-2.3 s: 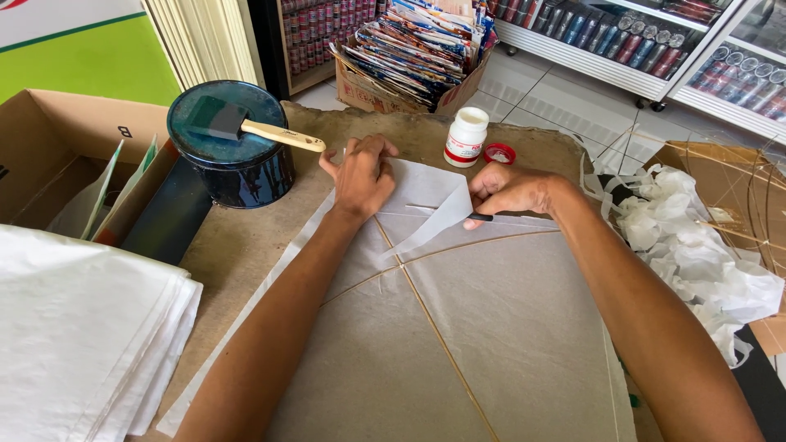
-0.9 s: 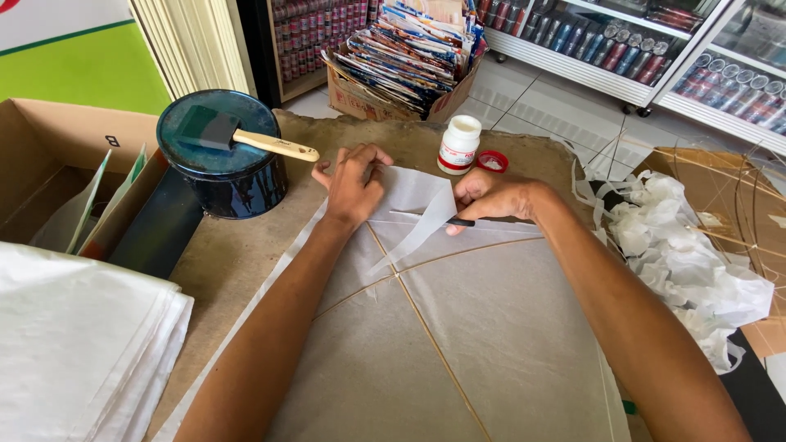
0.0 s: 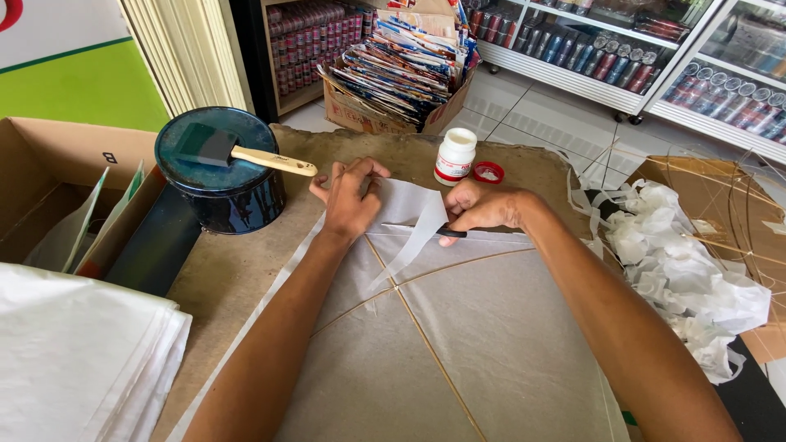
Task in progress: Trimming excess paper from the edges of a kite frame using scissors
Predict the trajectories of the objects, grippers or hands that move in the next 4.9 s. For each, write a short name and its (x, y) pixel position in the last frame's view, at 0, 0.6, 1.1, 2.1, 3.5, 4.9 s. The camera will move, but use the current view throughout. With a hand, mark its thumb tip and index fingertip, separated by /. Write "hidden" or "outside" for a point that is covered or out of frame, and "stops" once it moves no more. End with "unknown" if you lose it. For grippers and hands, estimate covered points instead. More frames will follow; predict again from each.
black-handled scissors: (440, 231) (427, 228) (425, 228) (419, 227) (407, 227) (403, 226)
strip of excess white paper: (415, 210) (404, 205) (401, 204) (398, 201) (392, 199) (389, 202)
right hand: (437, 247)/(435, 233) (426, 243)/(427, 231) (429, 243)/(419, 229) (422, 242)/(410, 229) (413, 241)/(401, 229) (407, 240)/(394, 224)

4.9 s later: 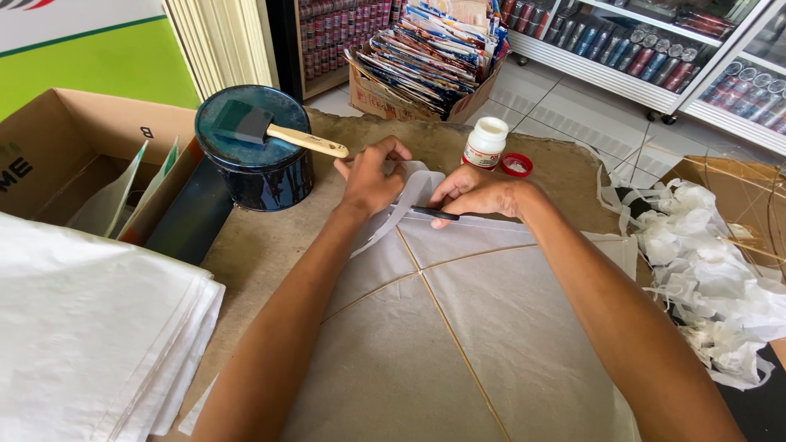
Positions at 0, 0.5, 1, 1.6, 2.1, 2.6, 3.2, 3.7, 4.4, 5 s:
black-handled scissors: (429, 212) (425, 210) (422, 208) (420, 207) (422, 210) (420, 209) (416, 208) (414, 209) (408, 206) (402, 206)
strip of excess white paper: (415, 188) (404, 186) (398, 184) (394, 181) (396, 181) (395, 181) (393, 179) (391, 179) stops
left hand: (399, 171)/(409, 162) (386, 163)/(396, 152) (378, 163)/(386, 149) (373, 163)/(385, 146) (380, 162)/(387, 145) stops
right hand: (432, 226)/(420, 210) (432, 224)/(421, 210) (428, 224)/(417, 211) (425, 225)/(413, 210) (429, 228)/(415, 211) (425, 225)/(414, 212) (422, 222)/(413, 211) (420, 221)/(410, 210) (413, 220)/(403, 208) (406, 219)/(398, 207)

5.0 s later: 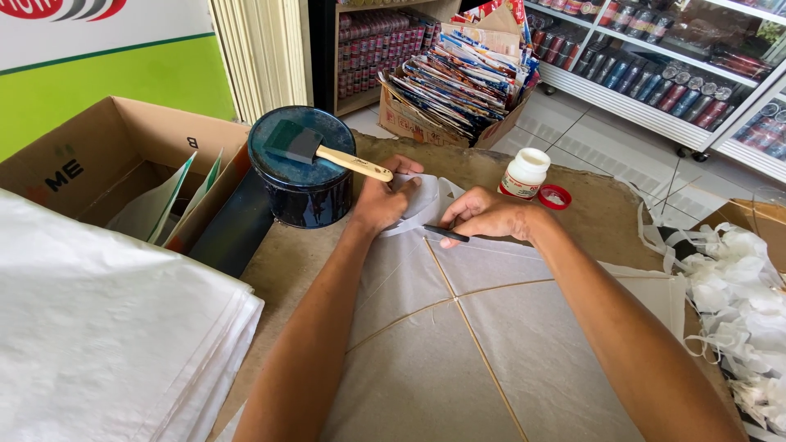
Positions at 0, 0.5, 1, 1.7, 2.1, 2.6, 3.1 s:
black-handled scissors: (440, 231) (440, 230) (437, 228) (432, 227) (430, 227) (427, 227) (468, 229)
strip of excess white paper: (424, 199) (425, 198) (424, 196) (423, 193) (423, 191) (422, 190) (434, 185)
left hand: (419, 180)/(423, 168) (418, 179)/(421, 166) (417, 176)/(419, 164) (417, 174)/(415, 164) (416, 173)/(414, 163) (415, 173)/(412, 162) (398, 169)/(413, 163)
right hand: (443, 245)/(434, 232) (442, 245)/(434, 231) (437, 242)/(430, 229) (433, 239)/(425, 226) (431, 240)/(423, 226) (429, 242)/(421, 228) (472, 246)/(462, 232)

